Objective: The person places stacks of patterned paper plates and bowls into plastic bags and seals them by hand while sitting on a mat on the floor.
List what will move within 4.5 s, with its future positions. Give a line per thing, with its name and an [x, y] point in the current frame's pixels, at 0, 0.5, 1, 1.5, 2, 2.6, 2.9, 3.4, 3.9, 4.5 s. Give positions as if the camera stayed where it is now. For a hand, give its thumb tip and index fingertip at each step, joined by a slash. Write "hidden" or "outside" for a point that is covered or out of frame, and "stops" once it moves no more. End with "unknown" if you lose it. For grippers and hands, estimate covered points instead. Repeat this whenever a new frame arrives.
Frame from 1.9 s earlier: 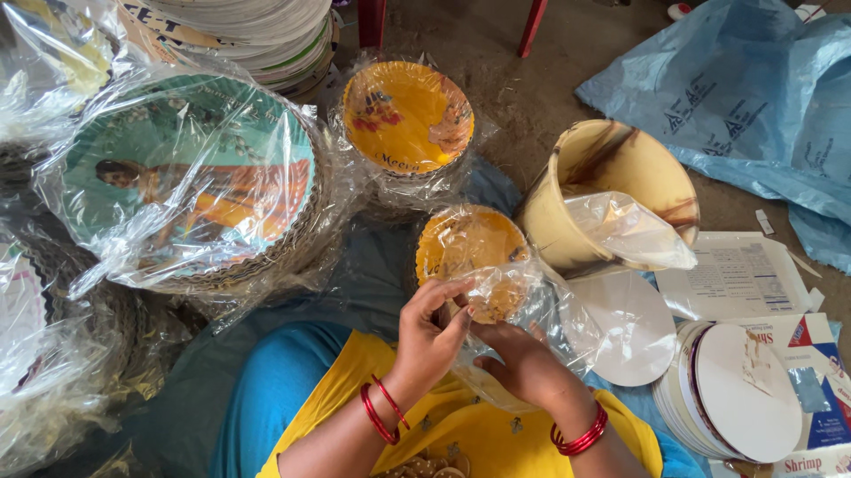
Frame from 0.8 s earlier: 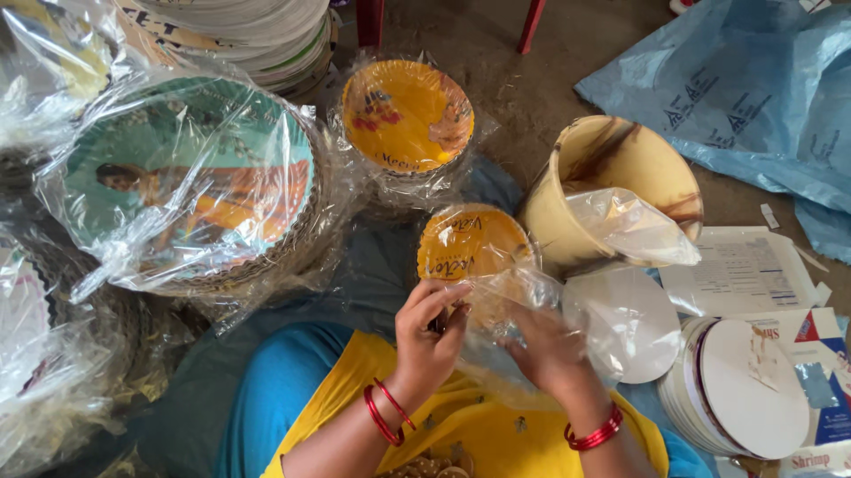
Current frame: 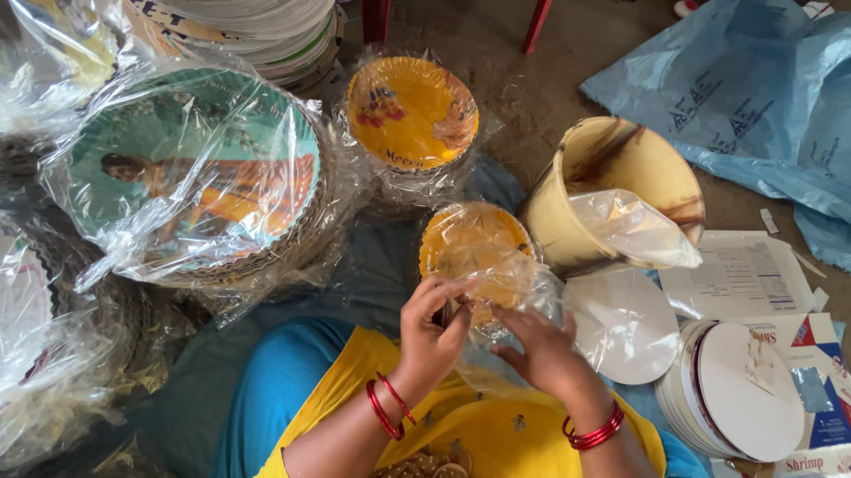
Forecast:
clear plastic bag: [525, 319] [528, 317] [527, 317] [530, 317] [530, 319] [562, 282] [556, 289] [519, 316] [503, 308] [502, 316]
stack of yellow Vector paper plates: hidden hidden hidden hidden hidden hidden hidden hidden outside [682, 137]
left hand: [468, 307]/[474, 282] [472, 307]/[475, 279] [473, 306]/[476, 279] [473, 305]/[476, 279] [471, 305]/[472, 278] [470, 324]/[481, 310] [475, 322]/[486, 305] [469, 296]/[469, 276] [459, 302]/[460, 254] [459, 306]/[458, 249]
right hand: [493, 348]/[495, 306] [489, 353]/[488, 307] [488, 356]/[487, 309] [486, 357]/[483, 314] [483, 357]/[483, 312] [512, 313]/[563, 273] [509, 309]/[554, 258] [493, 357]/[485, 331] [450, 11]/outside [683, 283]/[811, 226]

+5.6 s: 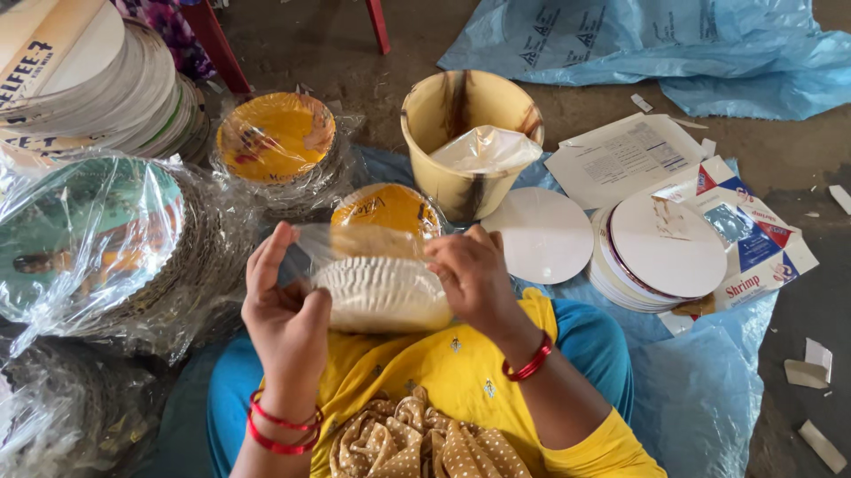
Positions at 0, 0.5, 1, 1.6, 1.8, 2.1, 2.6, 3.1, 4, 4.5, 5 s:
clear plastic bag: [370, 266] [384, 273] [417, 302] [417, 287] [403, 269] [420, 312] [399, 322] [386, 318] [386, 320] [391, 319] [401, 324]
stack of yellow Vector paper plates: [379, 292] [388, 287] [445, 316] [447, 306] [410, 282] [420, 319] [399, 322] [386, 318] [389, 320] [392, 324] [401, 327]
left hand: [321, 290]/[288, 227] [330, 303]/[314, 278] [328, 328]/[332, 307] [294, 267]/[296, 256] [314, 202]/[315, 204] [428, 268]/[427, 272] [384, 323]/[387, 320] [355, 305]/[349, 306] [358, 322]/[359, 325] [385, 275]/[385, 274] [391, 285]/[395, 276]
right hand: [421, 272]/[428, 269] [440, 275]/[434, 271] [530, 274]/[535, 278] [542, 236]/[542, 229] [507, 295]/[484, 292] [446, 277]/[442, 280] [391, 286]/[392, 291] [372, 329]/[368, 302] [343, 315]/[346, 311] [396, 273]/[391, 267] [403, 278]/[400, 266]

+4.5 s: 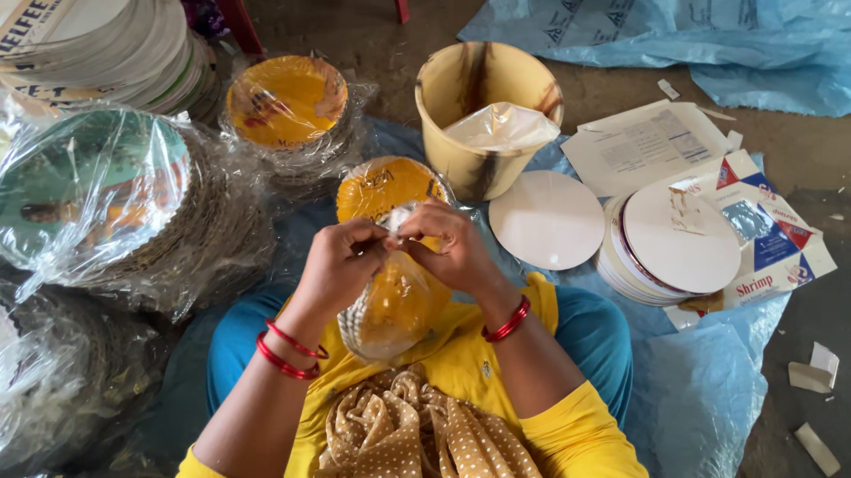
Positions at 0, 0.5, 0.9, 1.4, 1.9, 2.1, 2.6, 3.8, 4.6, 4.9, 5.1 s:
clear plastic bag: [395, 289] [404, 296] [404, 295] [409, 259] [408, 264] [412, 264] [396, 205] [392, 212] stops
stack of yellow Vector paper plates: [395, 295] [404, 298] [406, 297] [411, 261] [412, 266] [414, 267] [395, 199] [391, 207] stops
clear plastic bag: hidden hidden hidden hidden hidden hidden hidden hidden [478, 108] [498, 102] [500, 106]
bundle of clear plastic bags: [500, 127] [500, 127] [500, 127] [500, 127] [500, 127] [500, 127] [500, 127] [484, 111] [479, 120] [492, 116] [492, 121]
left hand: [392, 245]/[392, 245] [396, 256]/[401, 247] [394, 248]/[396, 253] [348, 256]/[340, 256] [360, 259]/[341, 241] [362, 263]/[349, 253] [356, 241]/[333, 226] [350, 238]/[330, 221] [368, 203]/[362, 186] [474, 92]/[486, 77] [480, 99]/[480, 95]
right hand: [402, 243]/[397, 236] [409, 249]/[407, 237] [404, 245]/[407, 241] [372, 267]/[369, 228] [377, 274]/[380, 251] [370, 267]/[373, 243] [493, 138]/[494, 129] [520, 112]/[526, 104] [504, 103]/[516, 98] [506, 105]/[524, 100] [519, 98]/[532, 88]

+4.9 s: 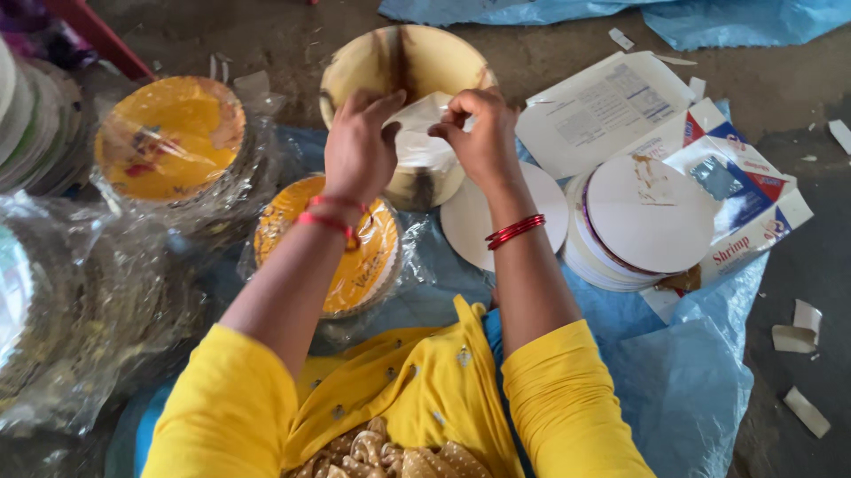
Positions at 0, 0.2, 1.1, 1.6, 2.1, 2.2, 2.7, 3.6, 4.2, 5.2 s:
clear plastic bag: [420, 130] [426, 130] [176, 188] [218, 282] [324, 319] [330, 315] [333, 384] [371, 302] [357, 301] [333, 255]
bundle of clear plastic bags: [422, 138] [423, 141] [423, 127] [409, 116] [416, 118] stops
left hand: [388, 124]/[398, 104] [402, 120]/[402, 116] [54, 278]/[50, 257] [178, 381]/[170, 376] [394, 424]/[395, 411] [368, 413]/[366, 400] [299, 376]/[248, 287] [328, 312]/[319, 322] [328, 308]/[323, 320] [255, 308]/[240, 331]
right hand: [432, 129]/[452, 122] [445, 121]/[458, 109] [375, 182]/[411, 168] [403, 184]/[389, 158] [326, 270]/[319, 254] [349, 253]/[336, 244] [403, 339]/[379, 356] [403, 211]/[387, 214] [364, 224]/[350, 217] [433, 179]/[430, 176]

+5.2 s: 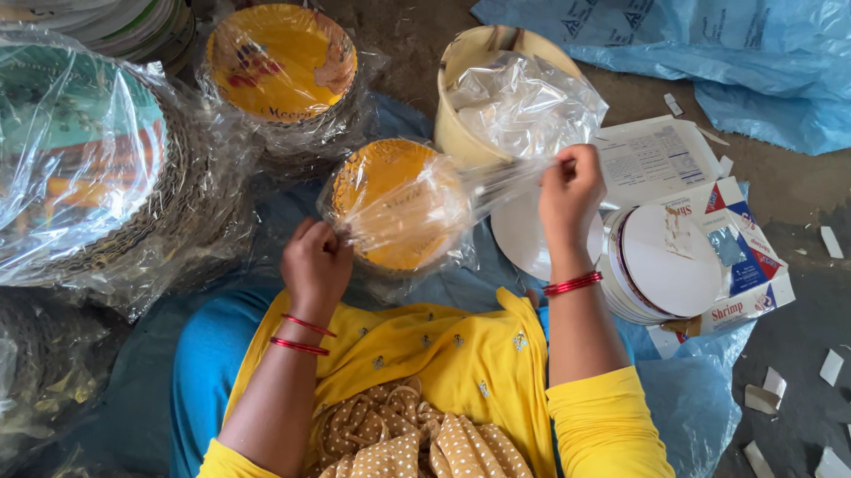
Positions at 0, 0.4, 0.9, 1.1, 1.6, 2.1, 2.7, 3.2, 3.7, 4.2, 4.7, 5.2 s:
clear plastic bag: [439, 206] [445, 221] [441, 214] [437, 220] [491, 283] [488, 198] [471, 228] [467, 233] [442, 222] stops
left hand: [342, 236]/[325, 253] [379, 251]/[358, 248] [346, 230]/[352, 225] [355, 248]/[359, 224] [504, 438]/[548, 412] [456, 352]/[472, 333] [453, 333]/[462, 315] [448, 337]/[461, 316] [435, 317]/[435, 282] [447, 325]/[445, 288] [452, 333]/[452, 295] [454, 334]/[455, 298]
right hand: [551, 163]/[553, 159] [521, 170]/[533, 184] [538, 200]/[540, 195] [518, 229]/[523, 203] [428, 208]/[452, 150] [479, 208]/[483, 176] [454, 236]/[457, 191] [452, 240]/[461, 183] [465, 239]/[470, 212] [441, 274]/[431, 234] [440, 277]/[442, 244] [436, 279]/[439, 247]

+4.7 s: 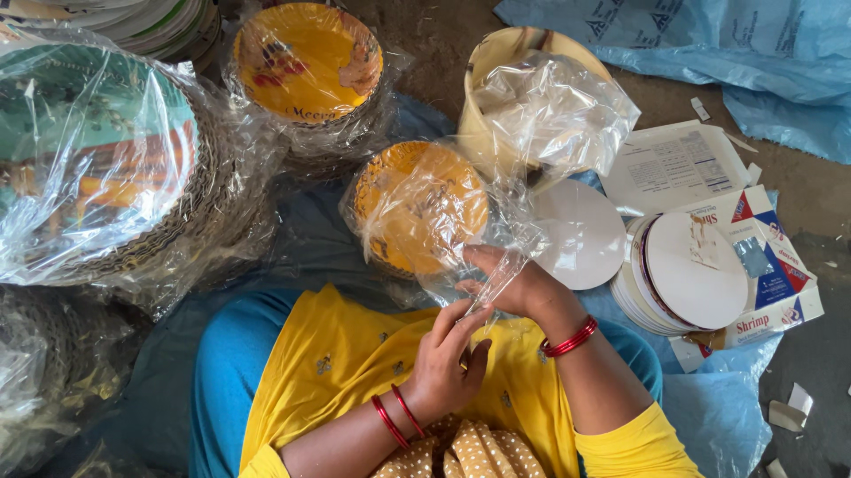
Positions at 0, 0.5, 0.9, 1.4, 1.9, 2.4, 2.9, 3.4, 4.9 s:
clear plastic bag: [465, 228] [467, 230] [466, 231] [481, 232] [568, 204] [462, 230] [448, 234] [455, 244] [469, 234]
left hand: [485, 344]/[488, 307] [487, 345]/[491, 309] [486, 345]/[490, 309] [480, 364]/[498, 344] [469, 350]/[476, 334] [468, 338]/[470, 304] [460, 339]/[467, 303] [458, 338]/[462, 294] [475, 328]/[475, 285]
right hand: [465, 284]/[467, 250] [461, 286]/[463, 254] [460, 287]/[460, 254] [452, 245]/[484, 200] [465, 242]/[507, 200] [458, 255]/[463, 208] [455, 259]/[463, 201] [451, 274]/[438, 241] [446, 291]/[434, 244]

